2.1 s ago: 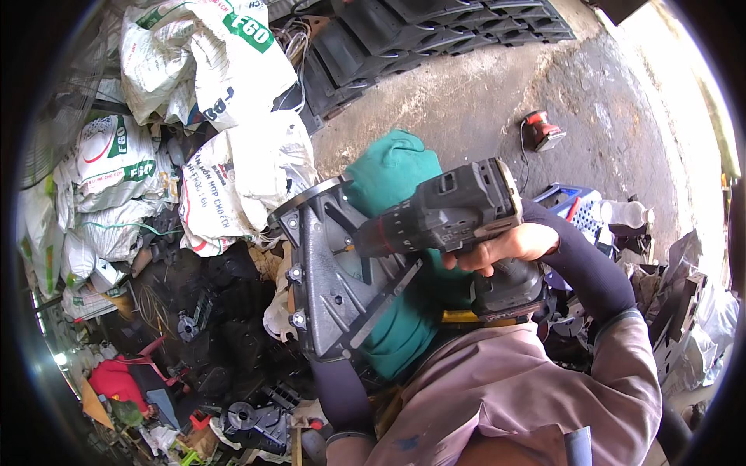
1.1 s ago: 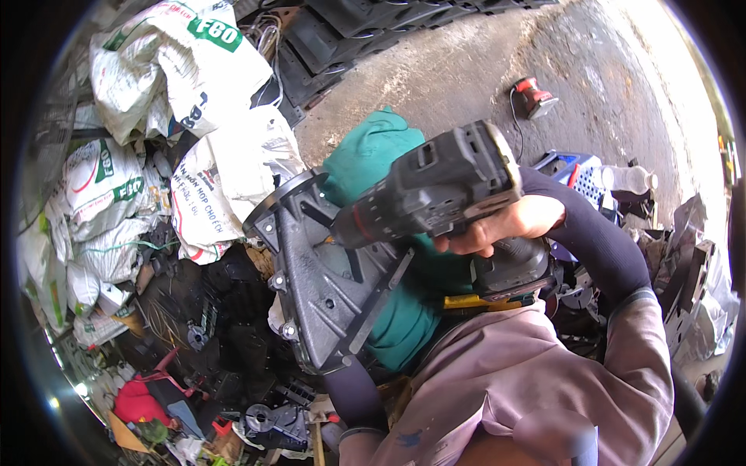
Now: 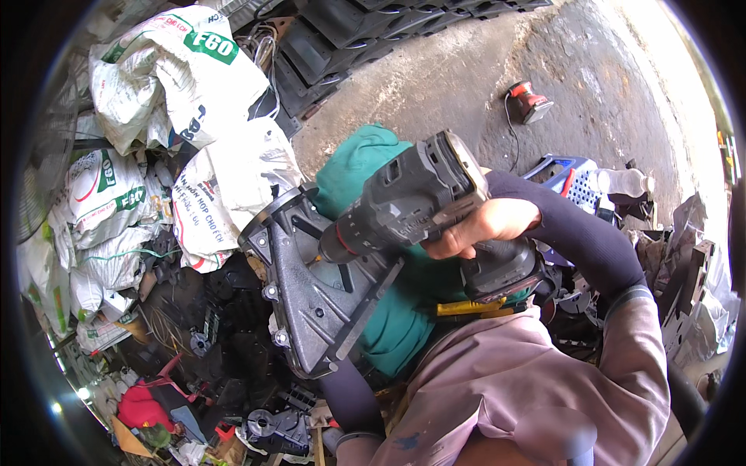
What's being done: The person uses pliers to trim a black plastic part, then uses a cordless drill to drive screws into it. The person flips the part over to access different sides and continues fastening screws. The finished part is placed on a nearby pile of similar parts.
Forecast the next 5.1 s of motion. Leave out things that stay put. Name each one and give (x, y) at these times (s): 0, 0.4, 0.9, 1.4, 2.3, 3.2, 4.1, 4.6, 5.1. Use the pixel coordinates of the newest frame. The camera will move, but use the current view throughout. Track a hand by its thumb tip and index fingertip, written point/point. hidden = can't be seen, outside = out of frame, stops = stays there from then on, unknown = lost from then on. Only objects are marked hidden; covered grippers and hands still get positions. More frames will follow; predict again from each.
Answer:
cordless drill: (420, 198) (425, 197) (453, 164) (453, 162) (454, 163) (454, 166) (458, 164) (453, 164) (438, 213)
black plastic part with round flange: (317, 285) (325, 276) (334, 259) (340, 256) (342, 257) (339, 259) (339, 260) (340, 260) (322, 295)
left hand: (309, 291)/(306, 266) (308, 290)/(306, 263) (317, 264)/(319, 233) (324, 258)/(322, 244) (320, 257)/(325, 242) (318, 261)/(321, 248) (319, 258)/(320, 249) (311, 256)/(317, 243) (261, 262)/(304, 249)
right hand: (439, 249)/(433, 242) (442, 253)/(412, 230) (469, 213)/(444, 200) (471, 216)/(430, 175) (472, 216)/(437, 181) (469, 221)/(436, 183) (470, 219)/(451, 189) (467, 218)/(442, 185) (453, 276)/(432, 240)

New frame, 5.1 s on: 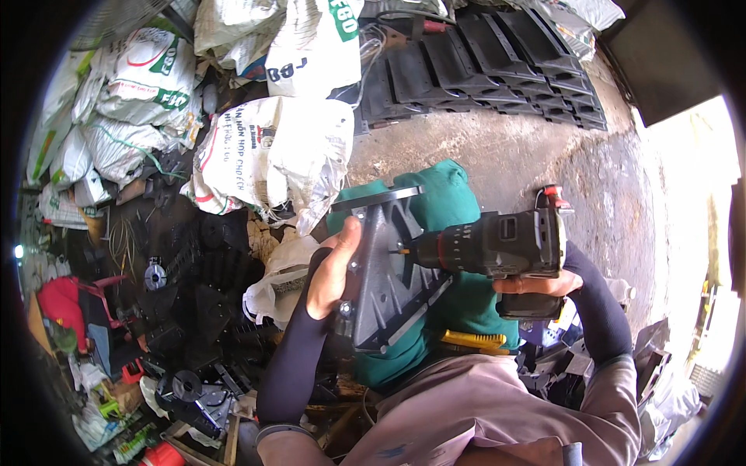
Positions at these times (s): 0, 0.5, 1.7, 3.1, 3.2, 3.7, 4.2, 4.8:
cordless drill: (507, 245) (503, 261) (500, 257) (497, 208) (498, 209) (534, 236) (530, 231) (520, 219)
black plastic part with round flange: (382, 274) (382, 269) (378, 271) (375, 267) (377, 268) (412, 292) stops
left hand: (345, 216)/(379, 227) (350, 225)/(377, 235) (347, 224)/(370, 224) (347, 238)/(368, 227) (348, 240)/(370, 227) (394, 253)/(400, 238) (392, 253)/(409, 242) (381, 250)/(389, 237)
right hand: (502, 295)/(491, 264) (493, 303)/(477, 283) (492, 308)/(483, 295) (493, 253)/(480, 239) (494, 255)/(481, 242) (529, 276)/(507, 254) (525, 272)/(503, 251) (522, 259)/(496, 233)

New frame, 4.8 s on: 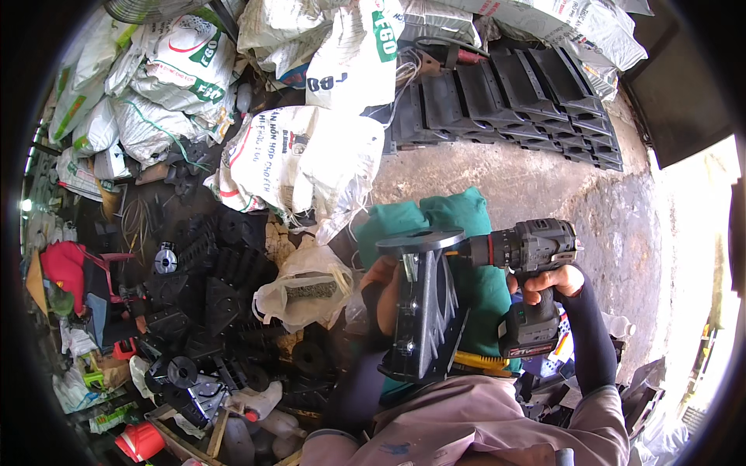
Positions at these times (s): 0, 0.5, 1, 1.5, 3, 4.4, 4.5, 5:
cordless drill: (534, 249) (540, 244) (538, 243) (536, 242) (525, 263) (591, 303) (587, 300) (576, 286)
black plastic part with round flange: (425, 308) (437, 299) (435, 300) (429, 299) (422, 288) (447, 247) (477, 210) (428, 248)
left hand: (403, 265)/(412, 254) (416, 266)/(416, 254) (413, 268)/(415, 252) (408, 265)/(415, 252) (402, 274)/(407, 259) (375, 228)/(408, 210) (427, 273)/(435, 252) (399, 304)/(401, 292)
right hand: (532, 287)/(511, 261) (540, 280)/(518, 257) (541, 280)/(517, 258) (535, 277)/(516, 259) (514, 309)/(501, 294) (571, 341)/(567, 317) (567, 331)/(565, 303) (563, 320)/(554, 285)

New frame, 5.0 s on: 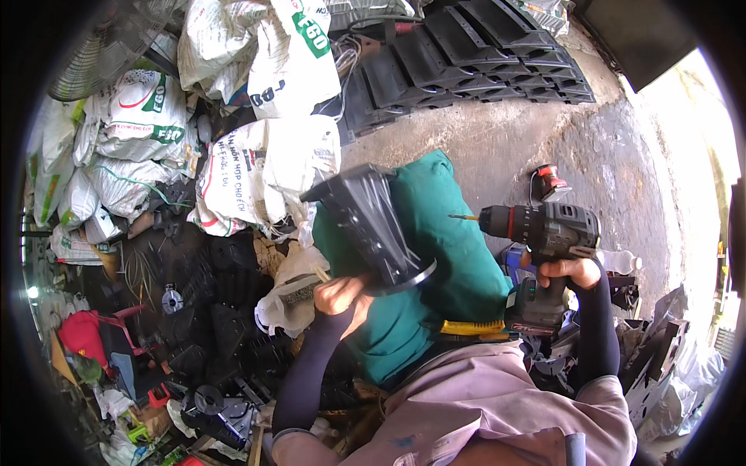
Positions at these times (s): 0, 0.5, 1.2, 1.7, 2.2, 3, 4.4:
cordless drill: (555, 231) (548, 221) (532, 225) (526, 219) (528, 218) (517, 208) (518, 212)
left hand: (372, 288)/(369, 276) (309, 294)/(312, 277) (359, 266)/(365, 254) (382, 261)/(376, 255) (387, 260)/(382, 253) (383, 257)/(381, 250) (285, 198)/(336, 182)
right hand: (548, 270)/(531, 234) (543, 256)/(531, 242) (524, 267)/(502, 234) (526, 262)/(499, 231) (527, 262)/(499, 232) (525, 249)/(493, 224) (515, 253)/(492, 233)

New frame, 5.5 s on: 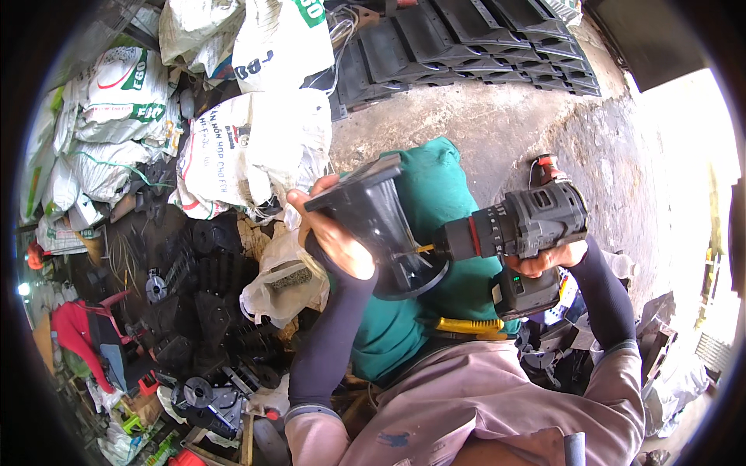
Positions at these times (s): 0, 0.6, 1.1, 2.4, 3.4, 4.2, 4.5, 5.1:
cordless drill: (534, 224) (531, 221) (545, 223) (539, 250) (530, 222) (527, 212) stops
left hand: (301, 202)/(327, 180) (282, 203)/(339, 177) (298, 264)/(300, 258) (392, 281)/(390, 281) (402, 269)/(401, 270) (403, 270)/(402, 265) stops
right hand: (535, 259)/(515, 246) (522, 264)/(500, 246) (535, 257)/(528, 243) (533, 292)/(515, 265) (529, 257)/(525, 255) (521, 251)/(516, 249) (518, 253)/(512, 251) (515, 255)/(509, 251)

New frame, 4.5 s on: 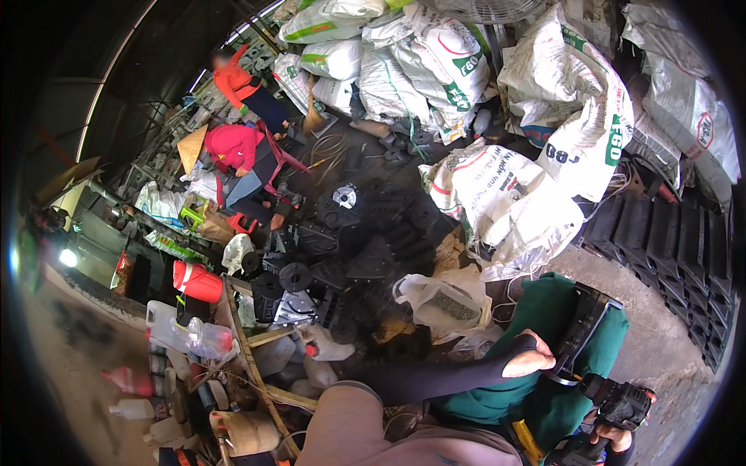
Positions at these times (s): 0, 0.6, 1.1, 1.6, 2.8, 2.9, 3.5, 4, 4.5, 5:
cordless drill: (620, 405) (619, 402) (619, 404) (619, 404) (615, 406) (615, 406) (615, 419) (592, 439) (589, 440) outside
black plastic part with round flange: (580, 333) (580, 333) (580, 333) (580, 333) (580, 333) (580, 333) (581, 329) (573, 321) (569, 319) (541, 323)
small metal screw: hidden hidden hidden hidden hidden hidden hidden (531, 385) (519, 387) (489, 396)
left hand: (552, 365)/(549, 363) (552, 364)/(549, 363) (550, 364)/(543, 365) (552, 365)/(544, 366) (550, 364)/(544, 365) (552, 363)/(545, 364) (575, 354)/(570, 308) (558, 350)/(562, 332) (546, 343)/(554, 331) (500, 325)/(520, 336)
right hand: (591, 426)/(590, 422) (589, 426)/(588, 421) (587, 421)/(586, 415) (586, 422)/(585, 416) (587, 428)/(586, 420) (587, 427)/(586, 419) (584, 438)/(583, 429) (606, 429)/(586, 425) (589, 441)/(578, 438) (545, 417)/(545, 418)

